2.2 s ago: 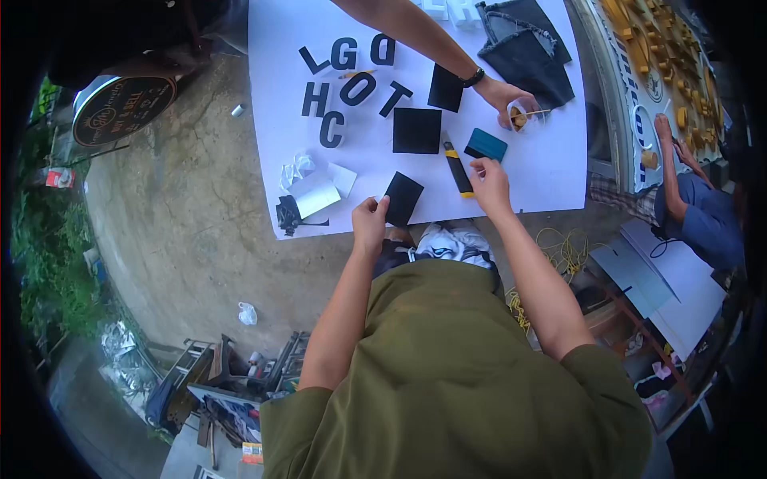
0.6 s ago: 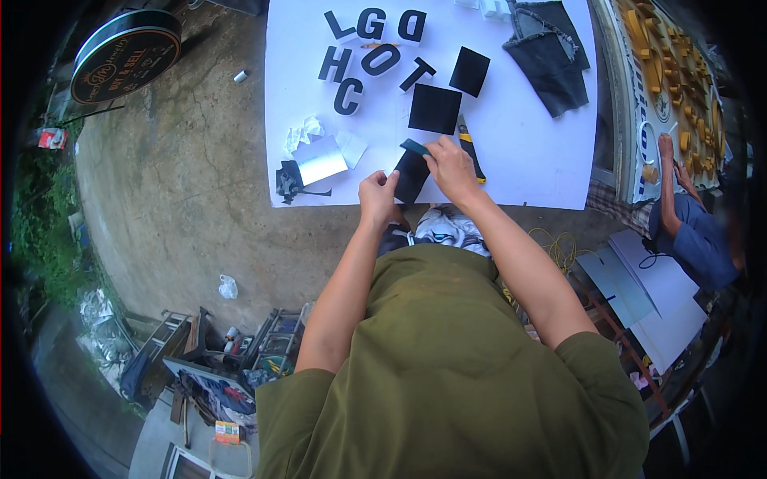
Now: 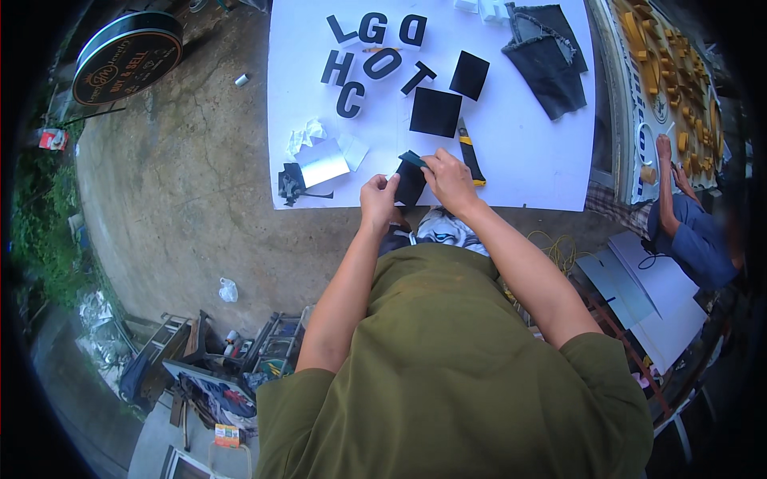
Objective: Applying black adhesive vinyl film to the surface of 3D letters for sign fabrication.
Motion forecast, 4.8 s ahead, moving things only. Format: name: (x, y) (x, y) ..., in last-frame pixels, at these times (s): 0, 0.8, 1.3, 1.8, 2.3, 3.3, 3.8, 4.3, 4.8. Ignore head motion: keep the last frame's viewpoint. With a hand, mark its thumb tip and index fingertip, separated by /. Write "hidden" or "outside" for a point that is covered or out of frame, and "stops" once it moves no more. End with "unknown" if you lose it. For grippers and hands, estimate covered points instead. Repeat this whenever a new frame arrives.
teal squeegee with black edge: (412, 158) (413, 160) (405, 175) (410, 167) (408, 168) (404, 183) stops
white backing paper sheet: hidden (401, 205) (406, 202) (407, 200) (407, 201) (406, 201) (400, 211) (318, 165) (320, 164)
left hand: (396, 174)/(396, 185) (401, 185)/(396, 188) (402, 183)/(400, 187) (403, 183)/(400, 188) (402, 183)/(400, 189) (399, 199)/(400, 198) (388, 212)/(385, 215) (309, 172)/(294, 168) (409, 163)/(398, 148)
right hand: (426, 170)/(425, 163) (427, 169)/(424, 162) (422, 182)/(417, 174) (427, 176)/(423, 167) (425, 178)/(419, 168) (424, 190)/(417, 180) stops

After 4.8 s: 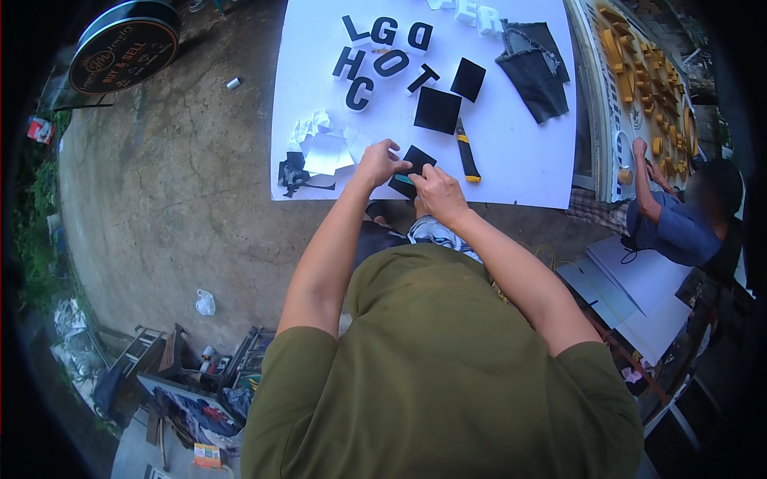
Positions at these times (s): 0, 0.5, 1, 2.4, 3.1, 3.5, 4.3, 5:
teal squeegee with black edge: (404, 180) (401, 187) (418, 161) (489, 153) stops
letter covered with black vinyl rectangle: (413, 170) (412, 168) (410, 174) (410, 176) (407, 183) (410, 186) (430, 198) (416, 210)
left hand: (406, 162)/(394, 149) (405, 166)/(394, 151) (403, 182)/(387, 171) (402, 181)/(394, 173) (397, 171)/(388, 174) (397, 175)/(393, 177) (419, 173)/(416, 153) (403, 174)/(403, 151)
right hand: (422, 188)/(414, 178) (418, 194)/(410, 185) (427, 171)/(425, 164) (490, 166)/(500, 145) (427, 208)/(413, 183) (420, 205)/(420, 180) (437, 165)/(442, 134) (423, 165)/(436, 137)

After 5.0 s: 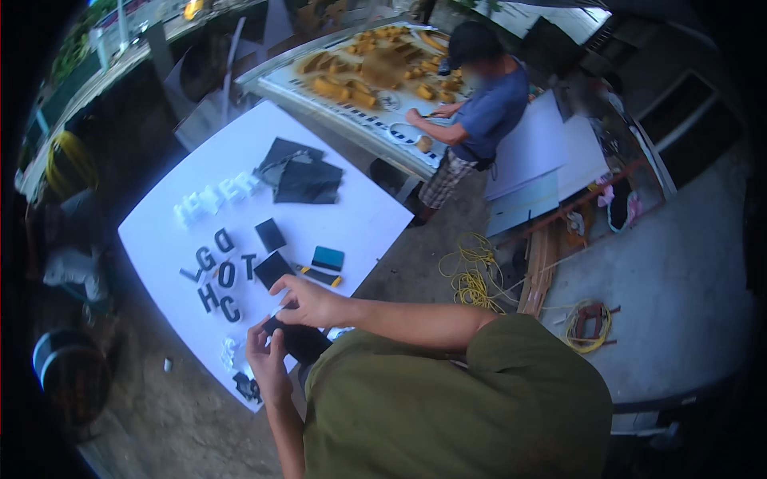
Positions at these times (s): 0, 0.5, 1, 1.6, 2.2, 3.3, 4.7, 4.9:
letter covered with black vinyl rectangle: (300, 340) (346, 303) (390, 303) (447, 299) (457, 292) (449, 295) (458, 303) (455, 307)
left hand: (278, 330)/(270, 318) (315, 278)/(323, 275) (378, 287)/(373, 281) (440, 286)/(430, 280) (462, 294)/(440, 276) (445, 299)/(431, 285) (458, 306)/(437, 288) (454, 306)/(433, 289)
right hand: (279, 316)/(274, 294) (326, 284)/(341, 252) (386, 302)/(383, 253) (449, 299)/(443, 261) (467, 306)/(460, 267) (458, 303)/(454, 269) (457, 316)/(460, 271) (464, 307)/(455, 276)

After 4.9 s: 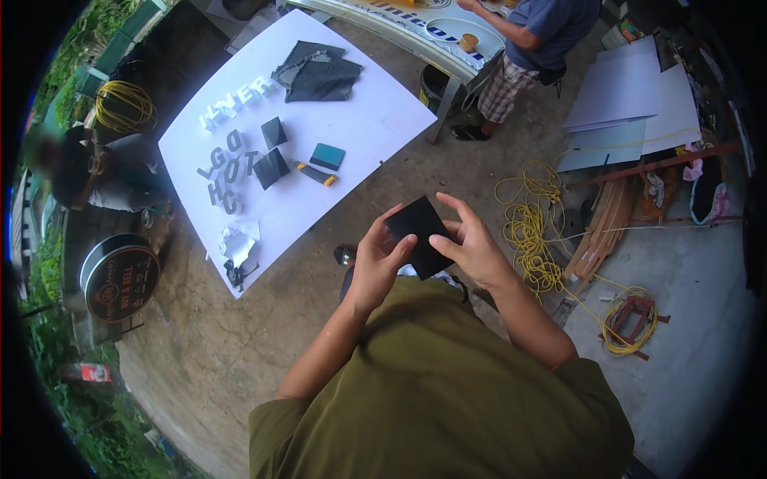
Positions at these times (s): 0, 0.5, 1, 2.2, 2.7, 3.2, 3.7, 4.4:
letter covered with black vinyl rectangle: (422, 236) (369, 228) (265, 210) (201, 200) (259, 157) (285, 138) (306, 117) (306, 118)
left hand: (413, 234)/(402, 206) (381, 227)/(385, 215) (312, 208)/(323, 194) (233, 205)/(243, 195) (275, 177)/(277, 172) (282, 189)/(275, 192) (297, 243)/(291, 246) (214, 133)/(206, 141)
right hand: (432, 240)/(441, 196) (398, 209)/(413, 189) (326, 195)/(348, 164) (291, 124)/(305, 99) (312, 165)/(318, 163) (316, 162)/(315, 162) (321, 130)/(331, 127) (387, 128)/(394, 126)

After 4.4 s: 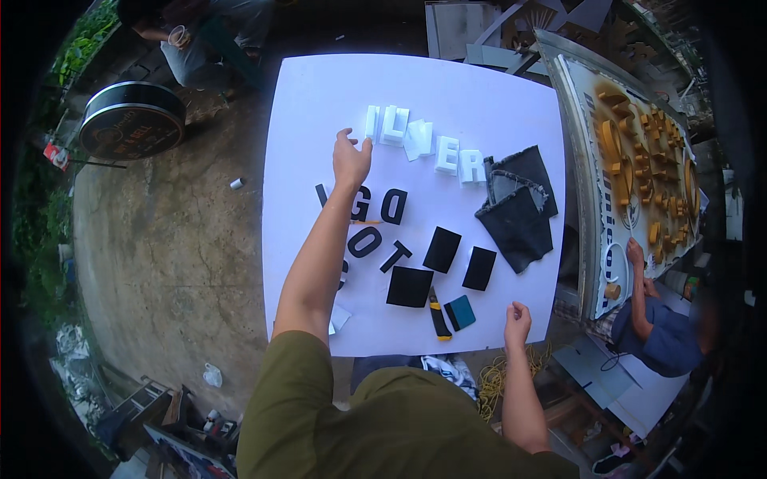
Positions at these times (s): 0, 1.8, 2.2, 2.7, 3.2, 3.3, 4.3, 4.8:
white 3D letter I: (372, 122) (361, 119) (380, 189) (466, 389) (487, 420) (479, 422) (391, 405) (398, 399)
narrow black vinyl strip with white backing: hidden hidden (414, 191) (484, 385) (496, 414) (498, 415) (410, 413) (452, 372)
left hand: (369, 139)/(348, 131) (366, 137)/(352, 123) (413, 216)/(394, 187) (476, 401)/(470, 365) (486, 422)/(490, 399) (478, 425)/(482, 403) (413, 409)/(408, 392) (398, 403)/(402, 369)
right hand: (509, 305)/(513, 303) (489, 335)/(490, 331) (484, 296)/(485, 286) (537, 355)/(510, 348) (498, 418)/(495, 413) (507, 417)/(503, 413) (436, 408)/(443, 397) (469, 362)/(478, 349)

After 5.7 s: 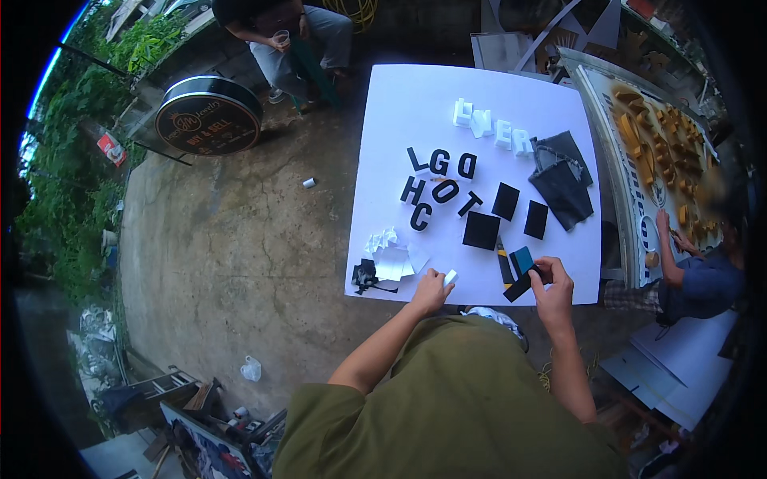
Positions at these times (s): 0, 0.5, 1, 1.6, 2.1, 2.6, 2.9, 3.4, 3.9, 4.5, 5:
white 3D letter I: (449, 278) (453, 267) (442, 264) (442, 264) (442, 264) (442, 264) (442, 264) (450, 261) (456, 272) stops
narrow black vinyl strip with white backing: (523, 284) (506, 289) (476, 290) (497, 298) (497, 310) (494, 311) (486, 318) (508, 319) (517, 319) (503, 325) (494, 326)
left hand: (452, 286)/(445, 276) (453, 277)/(447, 259) (486, 279)/(486, 271) (497, 300)/(491, 294) (495, 299)/(492, 299) (491, 296)/(489, 290) (482, 295)/(481, 276) (446, 269)/(445, 249) (453, 283)/(448, 263) (490, 300)/(497, 280) (494, 303)/(498, 297)
right hand: (534, 272)/(538, 262) (520, 276)/(524, 269) (492, 272)/(496, 265) (505, 287)/(505, 282) (504, 294)/(505, 287) (500, 294)/(501, 288) (494, 298)/(495, 293) (518, 303)/(519, 298) (528, 304)/(529, 301) (511, 305)/(512, 301) (502, 305)/(503, 301)

